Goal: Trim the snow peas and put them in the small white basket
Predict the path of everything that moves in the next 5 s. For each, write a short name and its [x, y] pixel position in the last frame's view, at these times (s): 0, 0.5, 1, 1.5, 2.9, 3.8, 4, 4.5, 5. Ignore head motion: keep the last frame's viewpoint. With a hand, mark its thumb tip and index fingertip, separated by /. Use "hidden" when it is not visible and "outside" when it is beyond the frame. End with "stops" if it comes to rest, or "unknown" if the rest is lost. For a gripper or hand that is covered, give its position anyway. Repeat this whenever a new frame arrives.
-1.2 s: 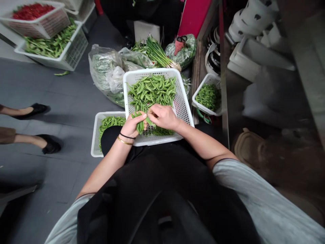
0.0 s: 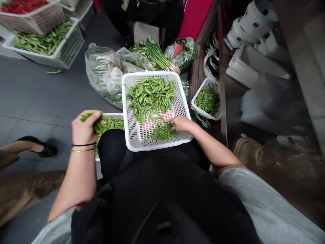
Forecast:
handful of green snow peas: hidden hidden [151, 129] [144, 130] [138, 127] [121, 134] [126, 135] [138, 131] [123, 143]
right hand: [169, 126]/[168, 124] [157, 123]/[159, 122] [154, 127]/[156, 129] [168, 119]/[168, 119] [152, 123]/[151, 122] [151, 130]/[150, 124] [145, 137]/[145, 136] [150, 131]/[152, 134] [151, 119]/[154, 120]

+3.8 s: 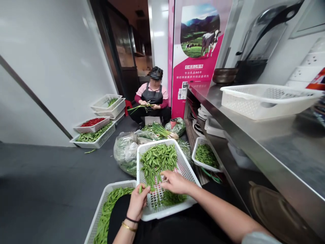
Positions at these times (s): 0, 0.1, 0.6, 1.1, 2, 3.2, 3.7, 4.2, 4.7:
handful of green snow peas: [141, 189] [145, 191] [153, 189] [142, 199] [155, 217] [146, 193] [154, 192] [161, 204] [158, 195]
left hand: [150, 185]/[145, 191] [154, 189]/[149, 193] [154, 184]/[152, 190] [146, 189]/[147, 193] [158, 212]/[162, 213] [150, 186]/[151, 186] [157, 185]/[155, 190] [162, 197]/[163, 203] [159, 188]/[158, 196]
right hand: [163, 184]/[162, 180] [159, 192]/[160, 193] [163, 189]/[165, 193] [164, 178]/[166, 179] [170, 187]/[175, 194] [159, 180]/[164, 181] [160, 190]/[166, 196] [163, 190]/[168, 199] [168, 199]/[169, 203]

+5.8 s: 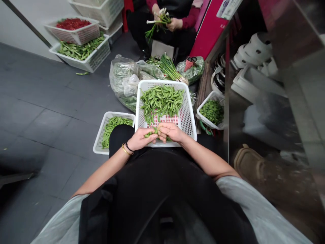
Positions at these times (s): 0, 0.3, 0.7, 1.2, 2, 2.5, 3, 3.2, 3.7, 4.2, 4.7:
handful of green snow peas: [151, 134] [132, 123] [135, 128] [148, 124] [152, 135] [149, 134] [138, 127] [134, 124] [147, 128] [149, 139] [150, 142]
left hand: [159, 139]/[155, 142] [133, 115]/[137, 119] [141, 126]/[140, 126] [155, 123]/[152, 124] [160, 130]/[157, 131] [157, 131]/[157, 134] unknown
right hand: [160, 128]/[161, 134] [172, 133]/[174, 132] [156, 131]/[159, 129] [162, 133]/[166, 134] [158, 141]/[160, 144] [165, 130]/[164, 124] [163, 132]/[162, 135] [164, 128]/[165, 125] [158, 130]/[160, 130] [158, 137]/[160, 140] [159, 139]/[162, 141]

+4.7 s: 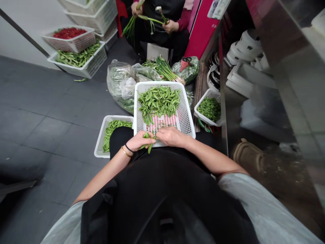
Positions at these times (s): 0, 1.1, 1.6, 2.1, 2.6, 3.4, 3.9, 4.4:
handful of green snow peas: [148, 142] [137, 124] [133, 124] [146, 126] [148, 130] [130, 122] [131, 125] [140, 125]
left hand: [156, 141]/[154, 143] [138, 115]/[140, 121] [138, 118]/[139, 118] [152, 124]/[148, 122] [155, 133]/[155, 129] [132, 115]/[131, 116] [140, 121]/[137, 123] [147, 120]/[143, 122]
right hand: [156, 138]/[160, 140] [147, 121]/[150, 127] [152, 122]/[156, 122] [154, 133]/[157, 133] [163, 124]/[166, 129] [155, 130]/[156, 132] [150, 119]/[153, 120] [150, 130]/[153, 132]

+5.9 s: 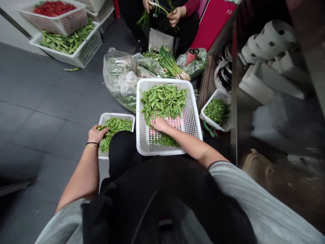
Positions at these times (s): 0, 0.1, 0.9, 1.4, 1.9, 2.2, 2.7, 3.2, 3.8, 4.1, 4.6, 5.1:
handful of green snow peas: hidden hidden [153, 125] [157, 148] [154, 153] [150, 141] [140, 140] [157, 145] [151, 137] [154, 140] [154, 142] [145, 143]
left hand: [110, 128]/[104, 128] [110, 131]/[103, 129] [154, 126]/[154, 126] [162, 141]/[161, 142] [163, 148]/[164, 151] [152, 134]/[154, 136] [147, 132]/[148, 129] [163, 141]/[160, 143] [155, 134]/[152, 137] [159, 140]/[156, 140] [154, 128]/[155, 133] [148, 127]/[148, 141]
right hand: [151, 124]/[156, 125] [148, 123]/[153, 125] [168, 124]/[167, 119] [160, 154]/[159, 156] [163, 148]/[163, 146] [163, 134]/[160, 140] [154, 127]/[154, 126] [162, 143]/[163, 143] [181, 136]/[181, 140] [167, 142]/[167, 143] [160, 133]/[160, 136] [150, 115]/[154, 115]

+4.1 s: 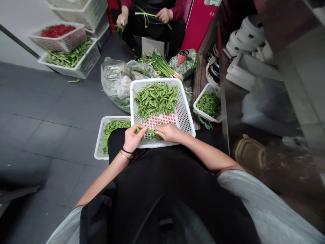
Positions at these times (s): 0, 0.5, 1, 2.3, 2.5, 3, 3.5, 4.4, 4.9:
handful of green snow peas: [144, 131] [145, 134] [137, 135] [144, 133] [145, 135] [148, 137] [126, 123] [145, 131] [144, 141]
left hand: [148, 130]/[146, 131] [144, 121]/[146, 126] [138, 120]/[139, 133] [146, 127]/[145, 136] [150, 132]/[148, 139] [154, 141]/[149, 143] [127, 121]/[132, 123] [150, 129]/[147, 132] [150, 138]/[149, 142]
right hand: [156, 132]/[158, 134] [151, 125]/[152, 129] [143, 112]/[147, 113] [152, 134]/[151, 136] [159, 125]/[158, 126] [154, 135]/[158, 137] [156, 133]/[158, 136] [152, 136]/[155, 140] [157, 134]/[155, 127]

